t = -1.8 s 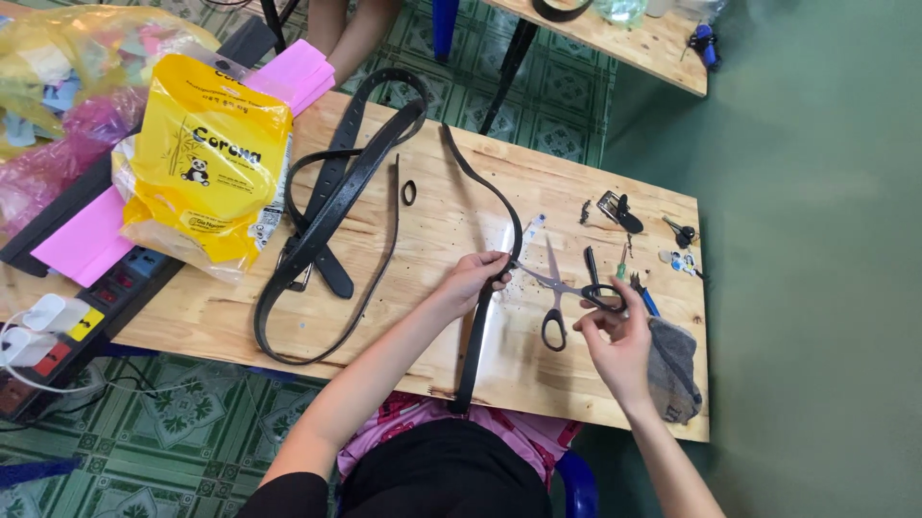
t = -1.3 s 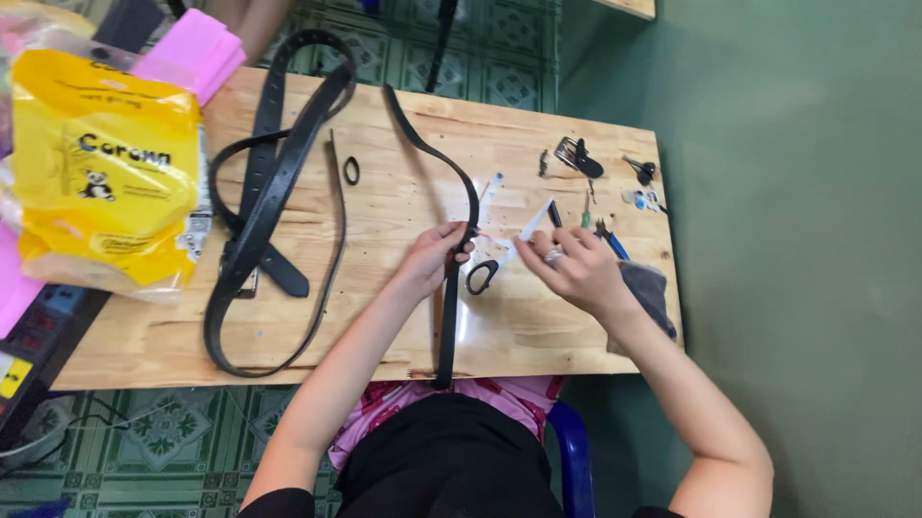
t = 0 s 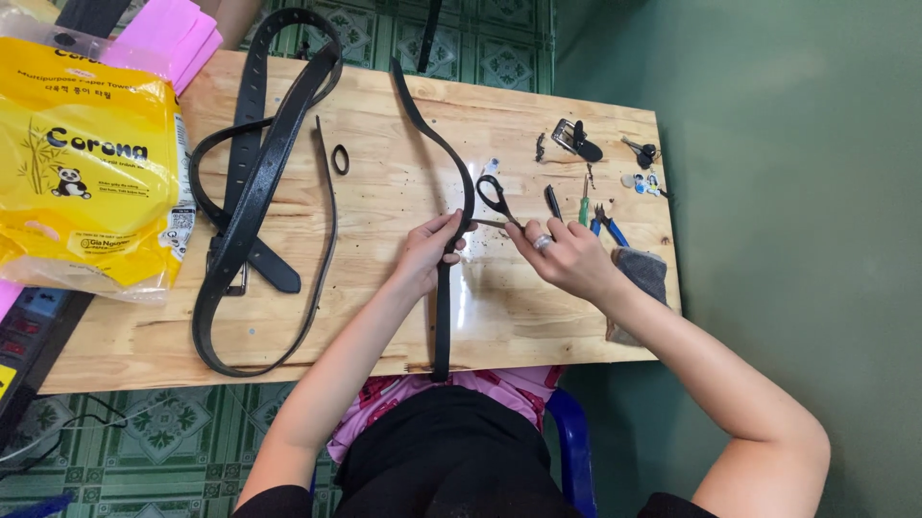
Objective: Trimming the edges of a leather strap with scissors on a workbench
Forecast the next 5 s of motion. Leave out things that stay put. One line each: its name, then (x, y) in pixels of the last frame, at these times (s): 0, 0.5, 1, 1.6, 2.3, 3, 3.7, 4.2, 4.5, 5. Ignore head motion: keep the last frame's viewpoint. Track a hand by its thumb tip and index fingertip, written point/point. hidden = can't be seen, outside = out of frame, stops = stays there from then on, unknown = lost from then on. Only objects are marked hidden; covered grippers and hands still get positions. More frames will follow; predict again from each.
right hand: (528, 231)/(517, 228) (519, 224)/(518, 221) (516, 239)/(525, 251) (530, 236)/(524, 230) (537, 263)/(527, 216) (525, 229)/(524, 226) (515, 243)/(528, 236) (524, 246)/(518, 234) (532, 234)/(520, 229) (524, 239)/(518, 233)

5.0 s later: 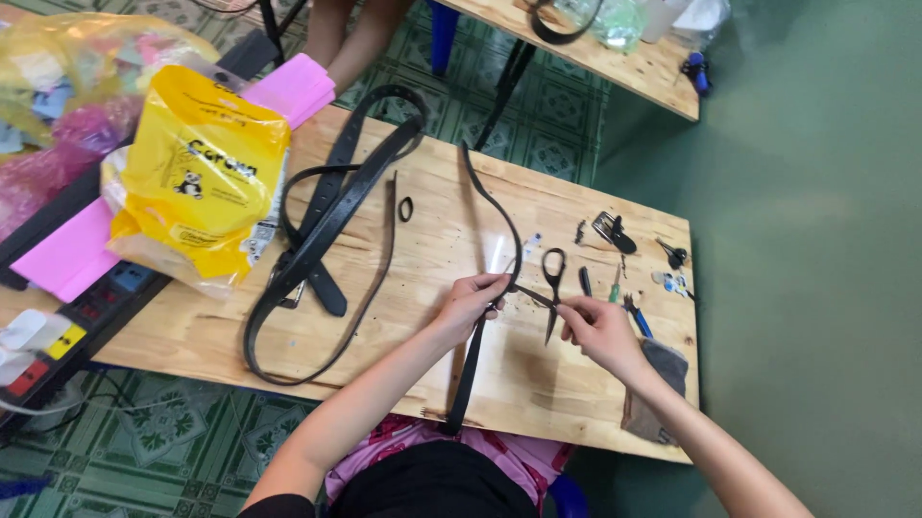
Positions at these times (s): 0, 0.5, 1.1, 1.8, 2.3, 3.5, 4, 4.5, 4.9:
black-handled scissors: (555, 304) (554, 292) (561, 294) (557, 320) (553, 312) (552, 307) (552, 324) (553, 308) (555, 307)
right hand: (559, 310)/(554, 304) (569, 300)/(562, 298) (574, 299)/(569, 297) (556, 325)/(563, 327) (564, 316)/(564, 308) (562, 326)/(557, 302) (554, 319)/(564, 338) (563, 323)/(561, 308) (570, 311)/(564, 307)

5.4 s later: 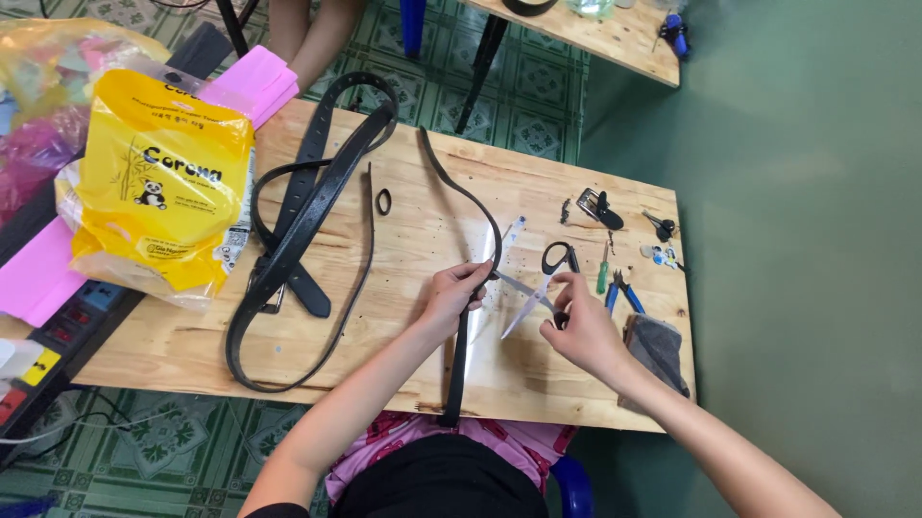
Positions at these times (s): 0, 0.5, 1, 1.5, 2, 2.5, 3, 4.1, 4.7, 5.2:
black leather strap: (490, 272) (494, 274) (497, 279) (501, 277) (470, 263) (473, 264) (481, 269) (483, 274) (472, 275) (478, 271)
black-handled scissors: (539, 295) (539, 302) (542, 302) (546, 310) (574, 297) (560, 245) (562, 250) (592, 255) (577, 249) (549, 255)
left hand: (492, 262)/(493, 269) (500, 261)/(500, 271) (505, 270)/(502, 275) (501, 270)/(499, 275) (469, 247)/(471, 256) (480, 256)/(476, 264) (493, 263)/(476, 275) (493, 271)/(481, 272) (476, 257)/(487, 284) (482, 241)/(493, 267)
right hand: (546, 323)/(555, 285) (546, 309)/(544, 314) (548, 306)/(550, 324) (548, 320)/(548, 314) (565, 314)/(573, 313) (557, 257)/(565, 254) (565, 262)/(571, 258) (595, 258)/(589, 255) (569, 259)/(576, 256) (526, 277)/(551, 254)

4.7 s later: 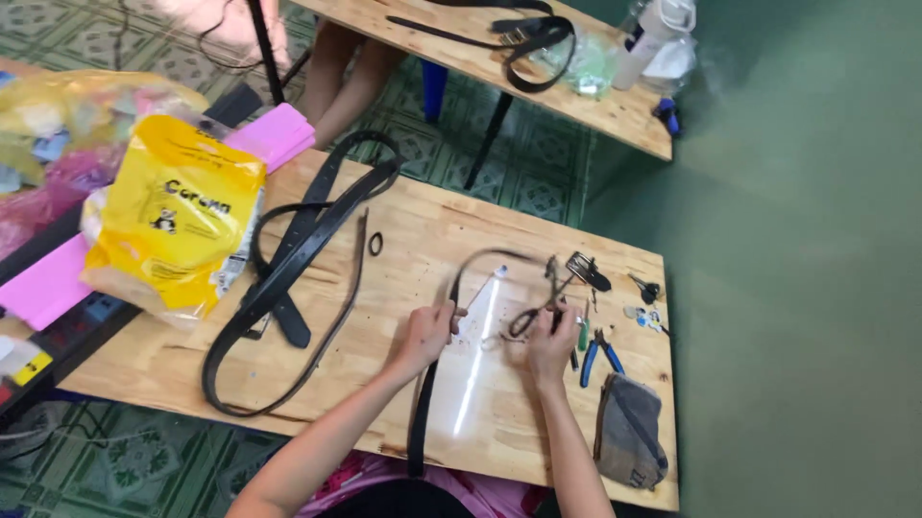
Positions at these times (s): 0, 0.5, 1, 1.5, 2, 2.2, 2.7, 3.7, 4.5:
black leather strap: (448, 317) (452, 312) (433, 307) (432, 306) (430, 304) (432, 304) (447, 305) (439, 303) (434, 304)
black-handled scissors: (553, 301) (526, 304) (528, 321) (542, 298) (573, 289) (576, 286) (559, 299) (497, 311) (499, 309)
left hand: (454, 299)/(462, 327) (458, 284)/(467, 309) (428, 269)/(438, 285) (430, 270)/(438, 289) (433, 272)/(436, 292) (436, 273)/(437, 292) (459, 302)/(455, 295) (445, 282)/(449, 284) (441, 277)/(445, 283)
right hand: (544, 309)/(552, 307) (503, 324)/(528, 303) (519, 329)/(540, 336) (536, 312)/(546, 317) (557, 313)/(547, 310) (556, 309)/(543, 303) (526, 318)/(535, 291) (505, 326)/(517, 322) (505, 326)/(518, 316)

